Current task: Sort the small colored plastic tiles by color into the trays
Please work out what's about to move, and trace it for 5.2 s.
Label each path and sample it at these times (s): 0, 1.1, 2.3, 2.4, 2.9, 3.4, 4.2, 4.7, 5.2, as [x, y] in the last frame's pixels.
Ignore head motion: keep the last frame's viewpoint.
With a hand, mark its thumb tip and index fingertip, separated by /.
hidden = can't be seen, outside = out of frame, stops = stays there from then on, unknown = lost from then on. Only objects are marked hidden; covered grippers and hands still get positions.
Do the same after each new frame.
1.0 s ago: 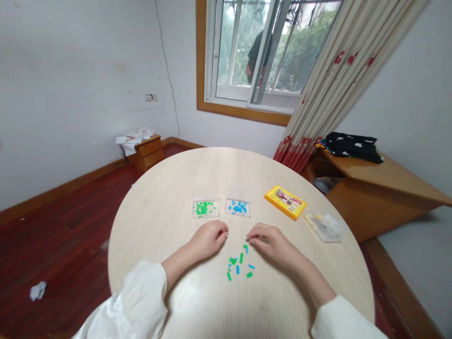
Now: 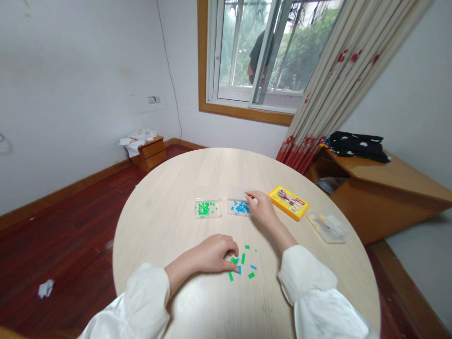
short green tile: [235, 261] [228, 243] [224, 242] [225, 242] [225, 238] [226, 235] [225, 235] hidden hidden
left hand: [238, 270]/[238, 260] [224, 243]/[227, 245] [221, 244]/[233, 244] [223, 244]/[232, 246] [223, 240]/[227, 243] [214, 215]/[217, 216] [224, 236]/[226, 237] [203, 204]/[207, 198] [211, 209]/[205, 220]
right hand: [247, 196]/[243, 196] [239, 254]/[238, 258] [239, 247]/[240, 251] [239, 247]/[240, 251] [240, 246]/[240, 251] [239, 246]/[239, 252] [250, 212]/[247, 213] [245, 220]/[241, 220] [223, 249]/[220, 253]

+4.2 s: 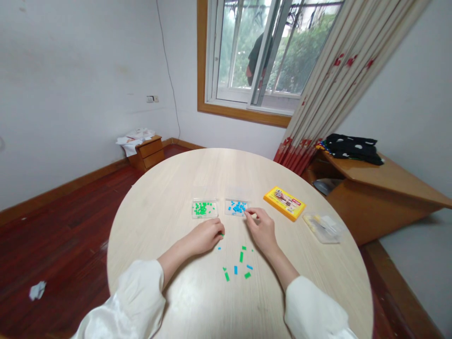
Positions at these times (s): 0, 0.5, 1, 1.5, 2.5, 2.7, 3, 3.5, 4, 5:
long green tile: [242, 257] [242, 257] [242, 257] [242, 257] [242, 257] [242, 257] [241, 259] [204, 210] hidden hidden
left hand: [221, 236]/[224, 237] [200, 204]/[204, 198] [208, 209]/[202, 220] [225, 278]/[233, 270] [206, 207]/[209, 199] [225, 229]/[234, 229] [240, 252]/[247, 258] [207, 212]/[211, 213] [216, 223]/[212, 229] [227, 287]/[234, 286]
right hand: [247, 212]/[244, 213] [243, 220]/[238, 220] [220, 249]/[217, 253] [246, 203]/[242, 201] [248, 207]/[243, 204] [248, 207]/[243, 204] [247, 207]/[242, 204] [245, 216]/[240, 217] [237, 247]/[233, 248] [244, 202]/[242, 199]

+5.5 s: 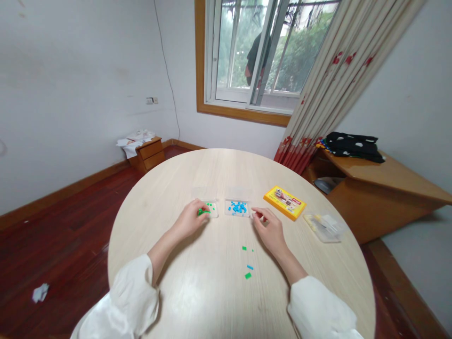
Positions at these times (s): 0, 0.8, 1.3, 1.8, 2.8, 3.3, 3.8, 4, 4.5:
short green tile: [244, 248] [220, 227] [207, 215] hidden hidden hidden hidden hidden hidden
left hand: [207, 215]/[210, 214] [229, 231]/[233, 233] [214, 216]/[216, 219] [238, 262]/[236, 260] [249, 251]/[251, 244] [241, 237]/[243, 241] [200, 203]/[202, 197] [201, 200]/[192, 178] [204, 215]/[209, 198]
right hand: [255, 215]/[250, 211] [252, 258]/[248, 250] [251, 254]/[248, 248] [253, 272]/[250, 265] [254, 204]/[251, 202] [258, 208]/[254, 206] [253, 207]/[258, 197] [241, 212]/[258, 188] [240, 210]/[238, 198]

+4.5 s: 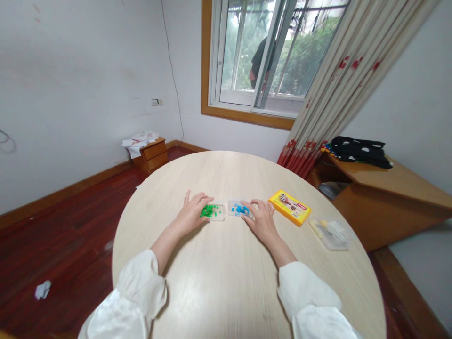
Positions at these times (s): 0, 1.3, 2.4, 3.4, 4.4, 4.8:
clear tray of green tiles: [211, 212] [218, 220] [216, 220] [236, 225] [231, 229] [234, 229]
clear tray of blue tiles: [240, 209] [243, 209] [218, 213] [237, 220] [233, 224] [235, 223]
yellow flat box: [290, 207] [290, 207] [277, 204] [237, 233] stops
clear plastic case with white label: [332, 232] [332, 232] [332, 232] [326, 226] [238, 214] [239, 210]
clear plastic case: [330, 238] [330, 238] [330, 238] [322, 231] [236, 220] [238, 217]
left hand: [208, 218]/[213, 201] [216, 230]/[210, 196] [215, 226]/[216, 205] [231, 232]/[235, 207] [233, 231]/[228, 202] [232, 225]/[228, 203]
right hand: [245, 213]/[242, 201] [238, 216]/[243, 205] [266, 215]/[271, 203] [314, 231]/[327, 215] [233, 228]/[231, 206] [242, 214]/[241, 195]

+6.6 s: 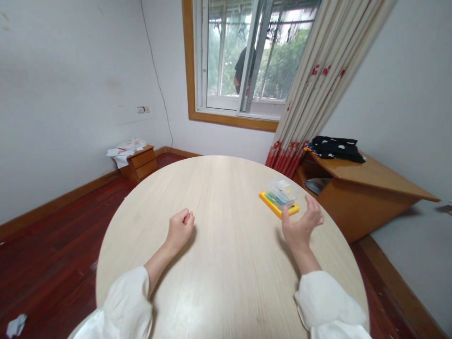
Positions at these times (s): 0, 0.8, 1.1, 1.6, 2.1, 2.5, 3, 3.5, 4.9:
clear plastic case with white label: [283, 188] [283, 188] [283, 188] [283, 188] [284, 187] [283, 188] [288, 183] [216, 214] [221, 215]
clear plastic case: [282, 193] [282, 193] [282, 193] [282, 193] [283, 193] [282, 193] [288, 190] [214, 222] [210, 233]
left hand: [192, 214]/[186, 225] [220, 249]/[216, 222] [220, 250]/[216, 223] [171, 202]/[159, 211] [180, 206]/[176, 205] [209, 230]/[208, 210] [211, 233]/[211, 217] [208, 217]/[209, 203] [215, 232]/[213, 216]
right hand: [283, 206]/[306, 194] [224, 243]/[228, 222] [224, 244]/[228, 223] [283, 207]/[294, 223] [271, 202]/[298, 191] [273, 195]/[295, 184] [276, 193]/[296, 187] [215, 228]/[226, 214] [231, 215]/[226, 209]

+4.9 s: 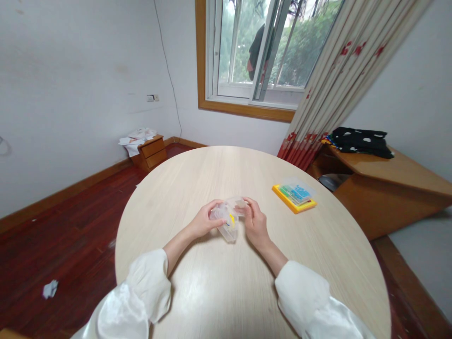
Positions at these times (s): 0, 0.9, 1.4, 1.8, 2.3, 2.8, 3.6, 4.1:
clear plastic case with white label: [235, 205] [234, 207] [239, 212] [239, 217] [248, 205] [256, 205] [250, 199] [250, 199]
clear plastic case: [224, 222] [219, 213] [221, 212] [218, 207] [211, 201] [207, 199] [221, 207] [223, 212]
left hand: [228, 222]/[226, 206] [215, 221]/[226, 205] [213, 218]/[230, 211] [212, 215]/[227, 207] [213, 213]/[223, 203] [212, 206]/[206, 189] [220, 212]/[215, 196] [227, 222]/[223, 203]
right hand: [246, 206]/[240, 199] [244, 210]/[239, 204] [249, 213]/[241, 211] [247, 212]/[243, 215] [252, 204]/[251, 205] [267, 198]/[270, 195] [232, 220]/[230, 201] [228, 223]/[222, 208]

